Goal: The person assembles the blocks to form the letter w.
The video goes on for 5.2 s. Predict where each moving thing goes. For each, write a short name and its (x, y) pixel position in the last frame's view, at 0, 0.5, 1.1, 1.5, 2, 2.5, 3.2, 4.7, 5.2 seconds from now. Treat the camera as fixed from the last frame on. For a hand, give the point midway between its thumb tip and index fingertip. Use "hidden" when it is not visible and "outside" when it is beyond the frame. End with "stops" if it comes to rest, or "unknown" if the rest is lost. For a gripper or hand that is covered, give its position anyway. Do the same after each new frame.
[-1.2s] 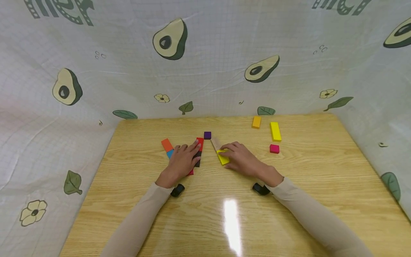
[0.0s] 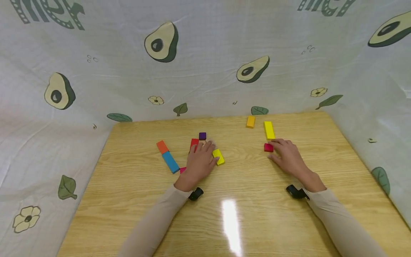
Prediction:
pink square block: (268, 148) (266, 149) (239, 161) (231, 165) stops
long yellow block: (270, 130) (270, 130) (270, 130) (270, 130) (270, 130) (270, 130) (270, 130) (267, 130) (261, 136)
right hand: (272, 150) (270, 151) (242, 163) (234, 168) (231, 168) (248, 150) (273, 134) (271, 132) (264, 137)

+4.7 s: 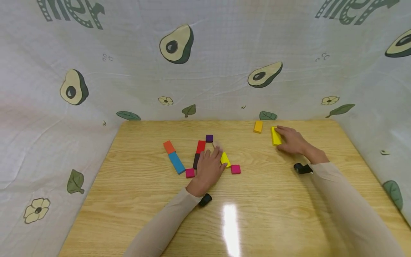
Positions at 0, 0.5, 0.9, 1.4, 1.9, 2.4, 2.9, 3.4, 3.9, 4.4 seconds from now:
long yellow block: (276, 136) (269, 141) (253, 149) (246, 153) stops
right hand: (279, 138) (272, 143) (256, 150) (247, 155) (247, 157) (247, 158) (256, 145) (264, 132) (261, 129) (260, 128)

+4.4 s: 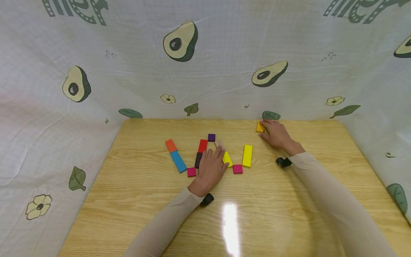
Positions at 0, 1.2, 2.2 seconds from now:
small yellow-orange block: (261, 127) (252, 137) (249, 139)
right hand: (263, 127) (255, 138) (252, 140)

